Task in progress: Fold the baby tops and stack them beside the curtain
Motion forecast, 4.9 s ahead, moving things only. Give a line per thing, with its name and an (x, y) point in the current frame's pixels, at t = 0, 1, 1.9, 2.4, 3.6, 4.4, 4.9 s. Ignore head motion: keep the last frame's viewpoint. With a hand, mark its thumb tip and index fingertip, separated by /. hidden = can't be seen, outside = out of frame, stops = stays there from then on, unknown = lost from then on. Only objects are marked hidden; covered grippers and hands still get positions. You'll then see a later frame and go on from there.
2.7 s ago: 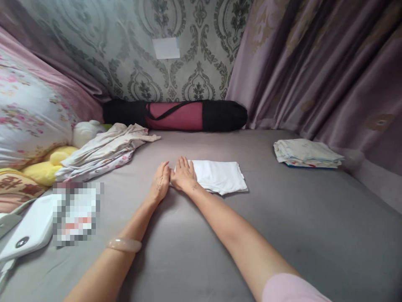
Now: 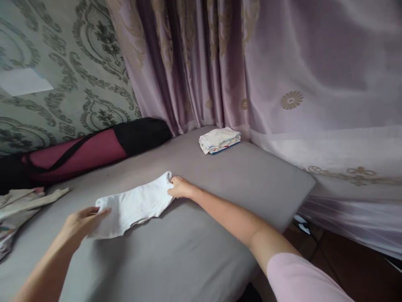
folded white baby top: (133, 206) (239, 157) stops
left hand: (113, 206)/(104, 209) (227, 159)/(221, 161) (231, 168)/(230, 164) (216, 169)/(215, 161) (186, 198)/(190, 190) (89, 271)/(99, 248) (27, 270)/(41, 265)
right hand: (171, 192)/(170, 190) (259, 144)/(255, 141) (261, 148)/(257, 144) (232, 153)/(234, 149) (217, 163)/(216, 156) (215, 163)/(212, 158) (162, 199)/(152, 196)

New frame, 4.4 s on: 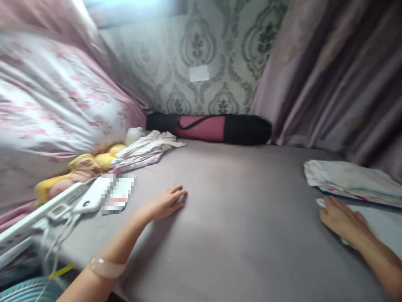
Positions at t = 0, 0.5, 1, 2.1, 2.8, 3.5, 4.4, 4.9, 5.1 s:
pale pink printed long-sleeved baby top: (152, 144) (152, 144) (149, 144) (161, 131) (196, 183) (193, 187) (193, 190) (196, 190) (201, 182)
left hand: (181, 204)/(187, 194) (163, 177)/(166, 179) (121, 156)/(123, 153) (153, 108)/(151, 113) (190, 182)/(189, 186) (189, 185)/(190, 180) (190, 186)/(194, 181) (206, 207)/(202, 181) (196, 190)/(194, 174)
right hand: (317, 205)/(312, 196) (235, 196)/(226, 186) (209, 200)/(199, 191) (208, 196)/(201, 184) (212, 201)/(211, 185) (209, 203)/(211, 190) (208, 201)/(208, 192) (208, 196)/(213, 188) (228, 175)/(231, 172)

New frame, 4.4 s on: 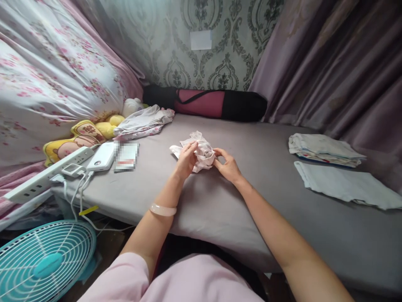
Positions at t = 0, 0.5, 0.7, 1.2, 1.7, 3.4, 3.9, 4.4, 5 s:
pale pink printed long-sleeved baby top: (198, 153) (201, 149) (207, 140) (252, 130) (236, 156) (247, 102) (249, 101) (236, 111) (237, 105)
left hand: (199, 142)/(200, 141) (212, 158)/(208, 139) (204, 145)/(202, 133) (208, 94)/(204, 96) (213, 130)/(209, 133) (228, 68)/(222, 75) (229, 73)/(224, 81) (219, 73)/(216, 81) (205, 72)/(203, 66)
right hand: (212, 158)/(211, 152) (215, 148)/(217, 146) (233, 129)/(234, 130) (278, 84)/(275, 87) (253, 135)/(249, 134) (271, 83)/(264, 92) (277, 81)/(269, 93) (267, 74)/(262, 88) (280, 82)/(278, 78)

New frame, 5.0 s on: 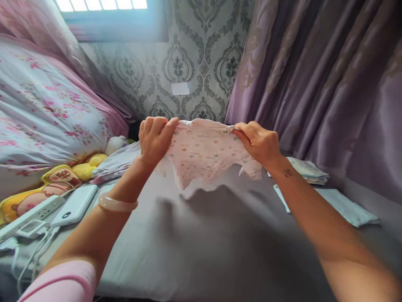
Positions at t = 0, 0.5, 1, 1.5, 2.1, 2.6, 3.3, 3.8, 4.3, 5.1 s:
pale pink printed long-sleeved baby top: (204, 153) (211, 193) (206, 223) (203, 209) (202, 197) (205, 196) stops
left hand: (176, 127)/(175, 121) (169, 137)/(171, 134) (189, 175)/(189, 178) (189, 169)/(190, 170) (188, 163)/(189, 163) (217, 173)/(221, 173) (223, 176)/(224, 172) (227, 179)/(227, 171) (226, 178)/(225, 170) (225, 178)/(223, 170)
right hand: (235, 133)/(235, 127) (247, 149)/(241, 149) (219, 178)/(220, 179) (216, 172)/(216, 174) (214, 164)/(216, 167) (226, 160)/(225, 171) (253, 178)/(257, 179) (263, 184)/(268, 185) unknown

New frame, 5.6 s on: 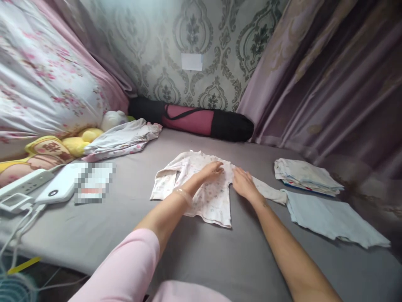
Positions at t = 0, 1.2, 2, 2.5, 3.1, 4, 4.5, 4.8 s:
left hand: (222, 169)/(223, 164) (166, 187)/(156, 188) (133, 161)/(141, 162) (134, 158)/(132, 156) (130, 154)/(132, 152) (160, 162)/(162, 155) (142, 159)/(142, 152) (148, 157)/(143, 151)
right hand: (237, 178)/(233, 170) (188, 159)/(189, 154) (183, 160)/(188, 153) (183, 161)/(186, 154) (183, 160)/(186, 154) (184, 160)/(186, 154) (184, 160)/(186, 154) (188, 157)/(187, 152)

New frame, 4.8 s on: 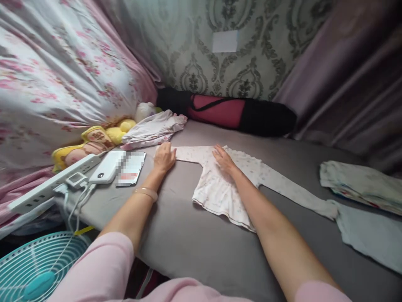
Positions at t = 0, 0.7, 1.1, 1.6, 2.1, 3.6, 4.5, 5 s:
pale pink printed long-sleeved baby top: (227, 183) (227, 183) (234, 183) (237, 182) (231, 186) stops
left hand: (175, 150)/(172, 143) (198, 205)/(196, 192) (202, 199)/(206, 193) (201, 182)/(203, 179) (184, 195)/(194, 197) (210, 162)/(211, 161) (216, 197)/(219, 177) (207, 203)/(212, 183)
right hand: (215, 153)/(214, 147) (264, 231)/(262, 223) (265, 225)/(257, 223) (270, 223)/(265, 216) (271, 228)/(259, 227) (215, 193)/(205, 191) (227, 196)/(226, 179) (232, 215)/(224, 198)

